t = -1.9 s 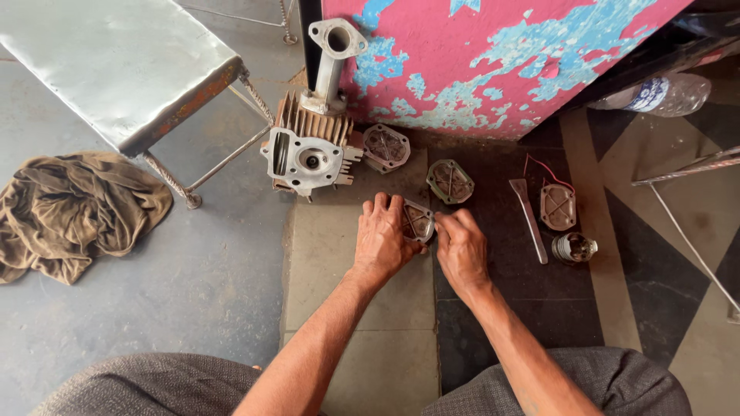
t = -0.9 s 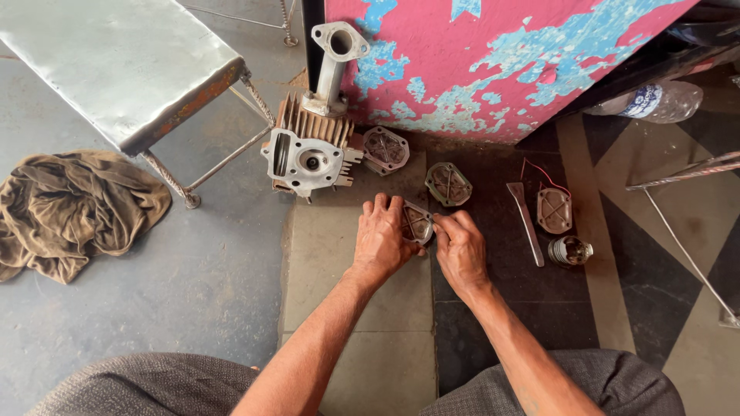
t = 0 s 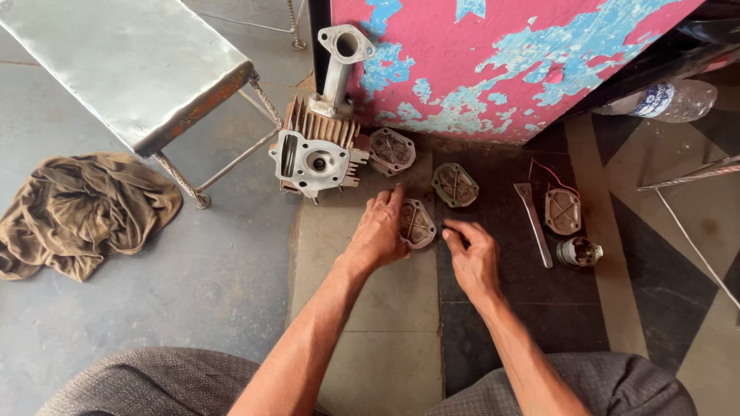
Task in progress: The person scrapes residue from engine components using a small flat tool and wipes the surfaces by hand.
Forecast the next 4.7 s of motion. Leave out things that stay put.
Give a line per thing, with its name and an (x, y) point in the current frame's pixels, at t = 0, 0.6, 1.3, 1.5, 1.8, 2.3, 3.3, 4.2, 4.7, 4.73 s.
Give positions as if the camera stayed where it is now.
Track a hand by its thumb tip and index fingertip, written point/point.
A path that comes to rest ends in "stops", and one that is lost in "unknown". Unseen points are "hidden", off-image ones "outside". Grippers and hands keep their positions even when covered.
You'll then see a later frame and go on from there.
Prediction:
small flat scraper blade: (445, 225) (450, 242) (448, 240) (443, 232) (432, 211) (424, 204) stops
left hand: (410, 255)/(398, 182) (415, 259)/(396, 197) stops
right hand: (446, 231)/(446, 220) (446, 243)/(449, 234) (443, 242)/(442, 236) (441, 232)/(443, 223) (435, 214)/(435, 206) (428, 206)/(424, 199) stops

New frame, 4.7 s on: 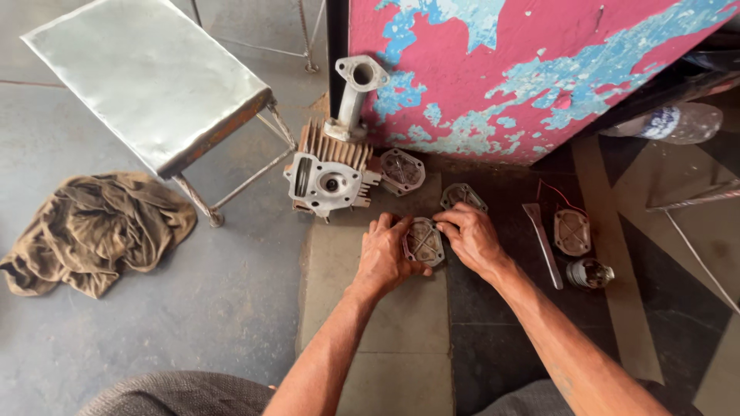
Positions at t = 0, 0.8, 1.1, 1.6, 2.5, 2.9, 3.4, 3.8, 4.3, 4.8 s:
small flat scraper blade: (434, 223) (425, 221) (425, 221) (431, 222) (465, 253) (463, 256) (454, 255) (449, 253) stops
right hand: (438, 224)/(435, 217) (431, 225)/(428, 216) (435, 226)/(431, 218) (436, 226)/(435, 218) (473, 258)/(467, 251) (459, 262)/(456, 250) (452, 261)/(454, 249) (452, 259)/(450, 249) (453, 254)/(451, 242) (451, 254)/(449, 242)

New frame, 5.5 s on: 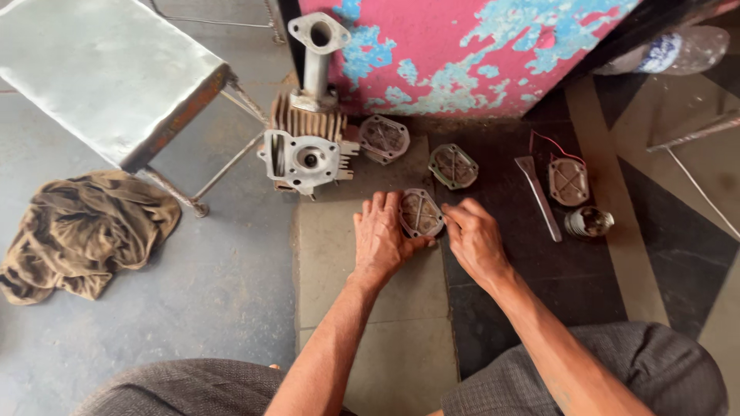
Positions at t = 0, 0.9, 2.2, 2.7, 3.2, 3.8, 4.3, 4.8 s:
small flat scraper blade: (444, 215) (443, 214) (437, 206) (435, 205) (462, 199) (478, 188) (460, 192) (451, 187)
right hand: (448, 219)/(444, 207) (448, 220)/(444, 208) (441, 210)/(437, 198) (438, 209)/(433, 198) (464, 204)/(460, 196) (466, 197)/(460, 198) (448, 201)/(447, 201) (442, 200)/(442, 199)

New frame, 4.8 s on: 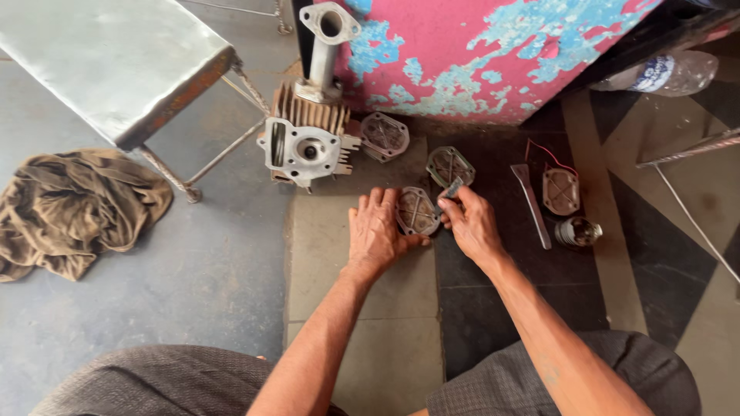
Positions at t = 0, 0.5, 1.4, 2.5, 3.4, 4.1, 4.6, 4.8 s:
small flat scraper blade: (451, 191) (446, 191) (450, 194) (450, 196) (453, 190) (467, 203) (463, 209) (467, 209)
right hand: (442, 202)/(441, 202) (440, 201)/(439, 202) (443, 205)/(442, 205) (444, 208)/(443, 209) (447, 201)/(445, 204) (452, 212)/(453, 208) stops

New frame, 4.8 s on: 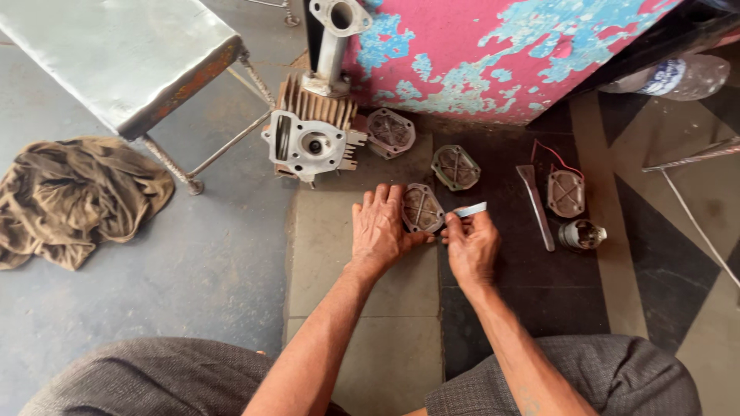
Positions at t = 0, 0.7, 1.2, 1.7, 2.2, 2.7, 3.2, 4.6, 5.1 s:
small flat scraper blade: (468, 211) (463, 212) (469, 210) (466, 208) (458, 199) (454, 199) (456, 201) (468, 209) (467, 211)

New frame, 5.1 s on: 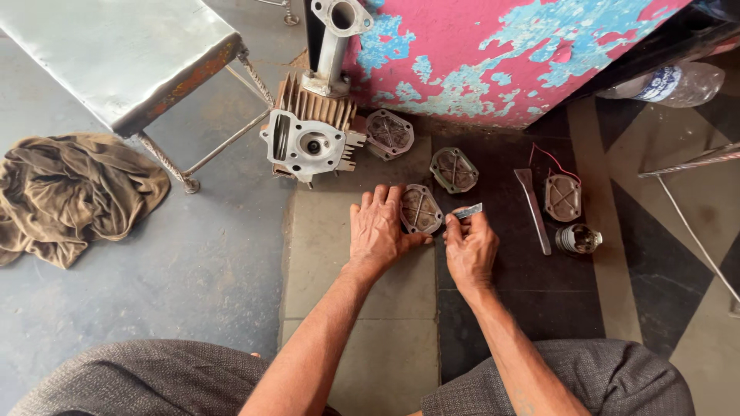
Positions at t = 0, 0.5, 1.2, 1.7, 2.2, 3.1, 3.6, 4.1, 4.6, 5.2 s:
small flat scraper blade: (466, 213) (460, 218) (451, 203) (450, 201) (452, 200) (467, 220) (468, 220) (457, 234) (431, 234) (437, 238)
left hand: (425, 242)/(403, 188) (424, 244)/(403, 182) (422, 248)/(402, 182) (422, 246)/(402, 180) (422, 245)/(402, 179) (412, 252)/(395, 180) (415, 246)/(403, 186) stops
right hand: (449, 216)/(452, 219) (445, 223)/(449, 226) (445, 214)/(443, 213) (445, 213)/(444, 213) (446, 211)/(444, 210) (456, 225)/(455, 224) (463, 221)/(464, 213) (444, 231)/(444, 226) (431, 235)/(427, 230) (438, 237)/(435, 234)

